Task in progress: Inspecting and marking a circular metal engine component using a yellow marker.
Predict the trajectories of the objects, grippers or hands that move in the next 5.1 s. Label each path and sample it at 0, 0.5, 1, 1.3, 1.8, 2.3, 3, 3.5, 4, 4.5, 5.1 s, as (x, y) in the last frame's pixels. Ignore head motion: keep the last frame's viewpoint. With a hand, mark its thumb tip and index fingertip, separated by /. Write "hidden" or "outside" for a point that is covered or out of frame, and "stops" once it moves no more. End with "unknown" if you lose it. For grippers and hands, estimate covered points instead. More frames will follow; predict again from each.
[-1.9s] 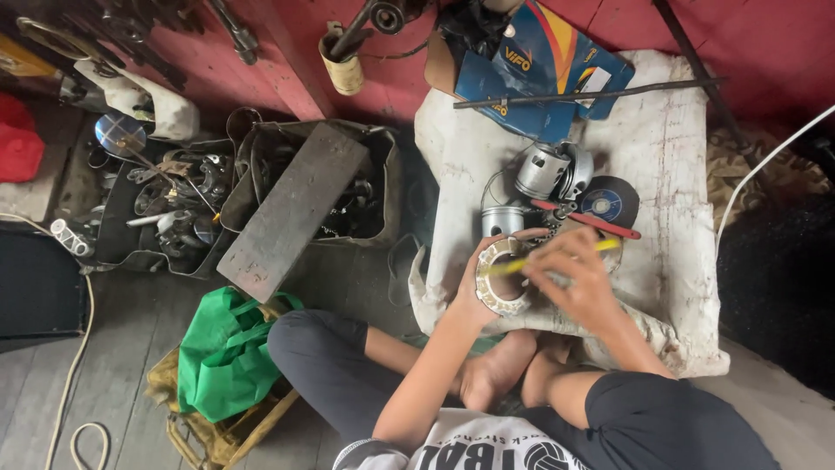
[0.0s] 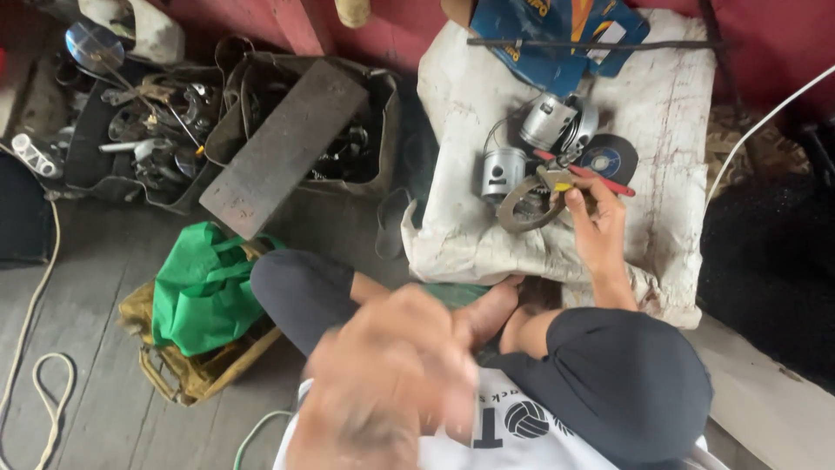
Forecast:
ring-shaped metal clutch plate: (532, 204) (533, 201) (532, 205) (530, 207) (528, 205) (553, 211) (504, 212) stops
yellow marker-like tool: (562, 185) (564, 180) (564, 183) (560, 184) (559, 183) (579, 191) (561, 187) (546, 197) (568, 185) (559, 190) (576, 183)
right hand: (571, 190)/(561, 186) (574, 183)/(562, 184) (576, 189)/(565, 193) (572, 188)/(561, 191) (564, 183)/(555, 185) (583, 194)/(564, 199) (535, 193)/(545, 186) (522, 202)/(528, 193) (541, 191)/(545, 185) (530, 199)/(535, 192) (548, 190)/(553, 184)

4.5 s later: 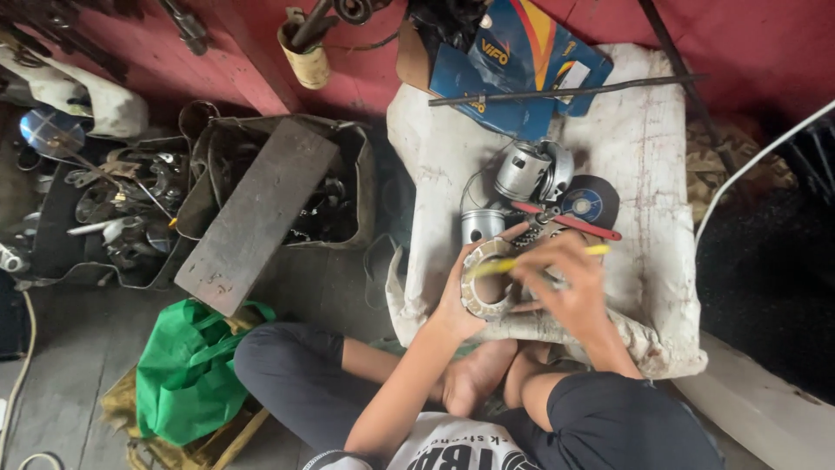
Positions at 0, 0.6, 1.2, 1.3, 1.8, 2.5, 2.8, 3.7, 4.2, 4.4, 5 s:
yellow marker-like tool: (540, 260) (557, 251) (540, 262) (555, 251) (536, 267) (528, 269) (537, 263) (546, 256) (538, 263) (551, 252) (535, 263)
left hand: (487, 239)/(524, 220) (484, 238)/(527, 220) (488, 239)/(527, 222) (486, 237)/(528, 222) (488, 240)/(526, 221) (489, 236)/(521, 236) (488, 231)/(523, 232) (489, 235)/(526, 231) (489, 232)/(522, 241) (489, 229)/(521, 240) (488, 231)/(513, 244)
right hand: (512, 271)/(517, 264) (529, 260)/(534, 254) (519, 268)/(524, 261) (529, 258)/(536, 251) (511, 275)/(516, 268) (509, 275)/(512, 267) (514, 268)/(521, 262) (522, 260)/(529, 256) (514, 268)/(519, 264) (526, 257)/(530, 253) (515, 264)/(516, 263)

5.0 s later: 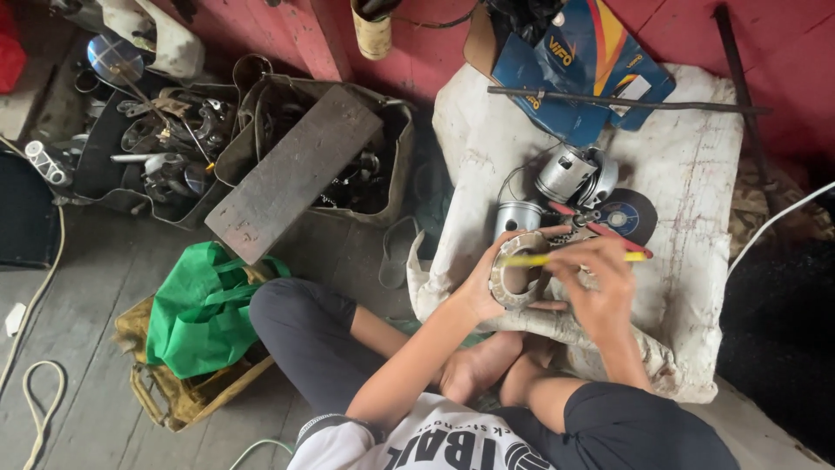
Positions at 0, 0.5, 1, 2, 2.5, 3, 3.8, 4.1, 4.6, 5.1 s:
left hand: (534, 218)/(558, 234) (532, 225)/(568, 229) (533, 229)/(575, 226) (535, 230)/(573, 231) (534, 223)/(569, 232) (533, 224)/(566, 239) (528, 229)/(565, 237) stops

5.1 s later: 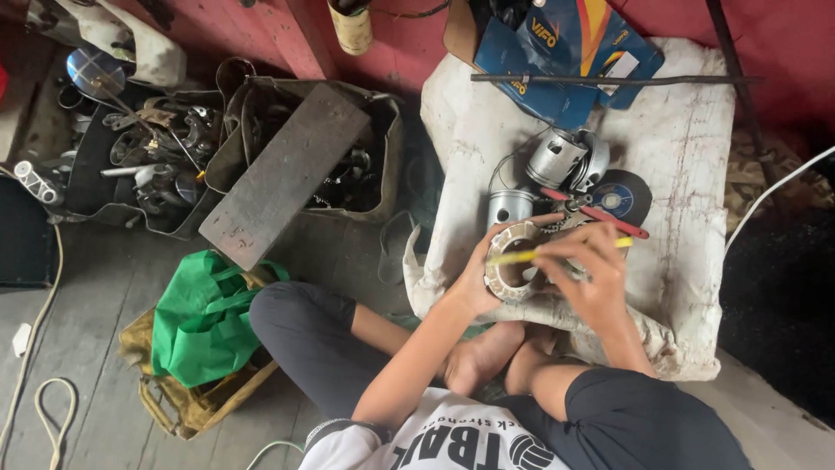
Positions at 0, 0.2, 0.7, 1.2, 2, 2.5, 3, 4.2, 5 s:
yellow marker-like tool: (558, 252) (573, 244) (565, 247) (580, 244) (556, 257) (585, 241) (575, 250) (573, 251) (589, 245)
right hand: (538, 252)/(542, 247) (543, 249)/(550, 245) (540, 247)/(545, 244) (546, 246)/(553, 243) (538, 258)/(543, 254) (554, 243)/(559, 239) (545, 257)/(551, 253) (551, 252)/(558, 249) (560, 245)/(570, 241)

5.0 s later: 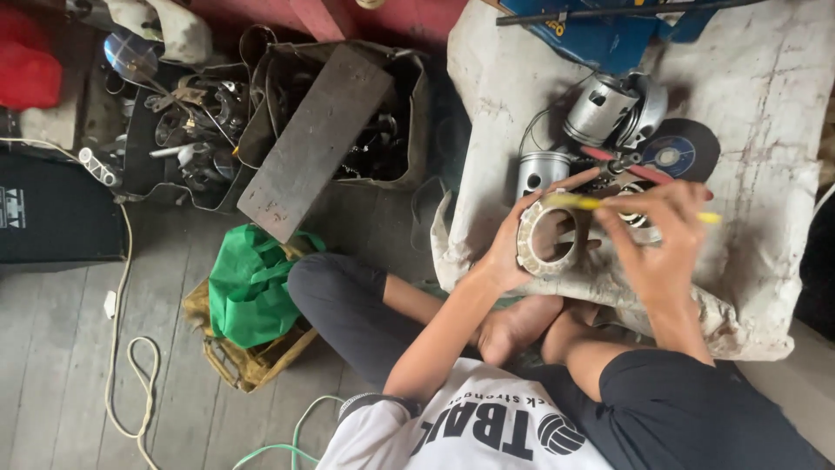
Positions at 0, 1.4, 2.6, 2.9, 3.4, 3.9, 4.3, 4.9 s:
yellow marker-like tool: (629, 209) (636, 204) (620, 214) (627, 208) (596, 223) (627, 206) (629, 207) (614, 213)
left hand: (555, 186)/(602, 168) (543, 185)/(593, 165) (536, 184)/(589, 163) (536, 183)/(582, 165) (540, 184)/(589, 161) (538, 183)/(587, 165) stops
right hand: (594, 210)/(606, 205) (599, 205)/(609, 203) (581, 222)/(589, 220) (592, 210)/(600, 207) (574, 227)/(579, 222) (593, 212)/(599, 208) (595, 209)/(602, 206) (584, 216)/(593, 213)

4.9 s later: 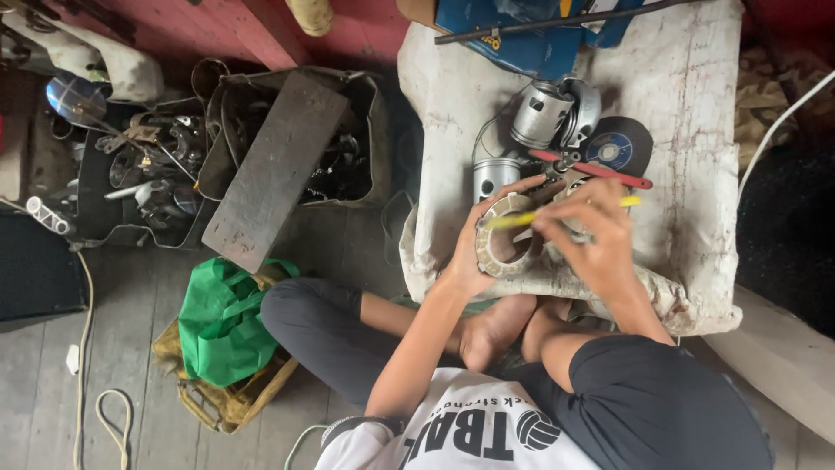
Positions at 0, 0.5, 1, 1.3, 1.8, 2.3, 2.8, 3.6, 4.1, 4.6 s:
ring-shaped metal clutch plate: (508, 235) (509, 235) (506, 234) (506, 235) (500, 236) (494, 265) (526, 414) outside outside (473, 397)
yellow marker-like tool: (562, 213) (572, 209) (558, 215) (547, 224) (539, 227) (556, 237) (609, 435) (661, 433) (574, 426) (542, 389)
left hand: (496, 191)/(536, 174) (502, 189)/(542, 171) (495, 190)/(538, 173) (492, 188)/(536, 170) (486, 196)/(531, 173) (484, 222)/(543, 200) (497, 352)/(555, 380) (552, 416)/(607, 430) (481, 426)/(590, 395) (428, 359)/(523, 326)
right hand: (536, 218)/(543, 215) (542, 217)/(548, 215) (534, 221)/(541, 219) (526, 232)/(531, 226) (515, 234)/(522, 227) (528, 240)/(541, 230) (593, 454)/(627, 407) (684, 461)/(704, 441) (596, 423)/(604, 442) (536, 386)/(538, 383)

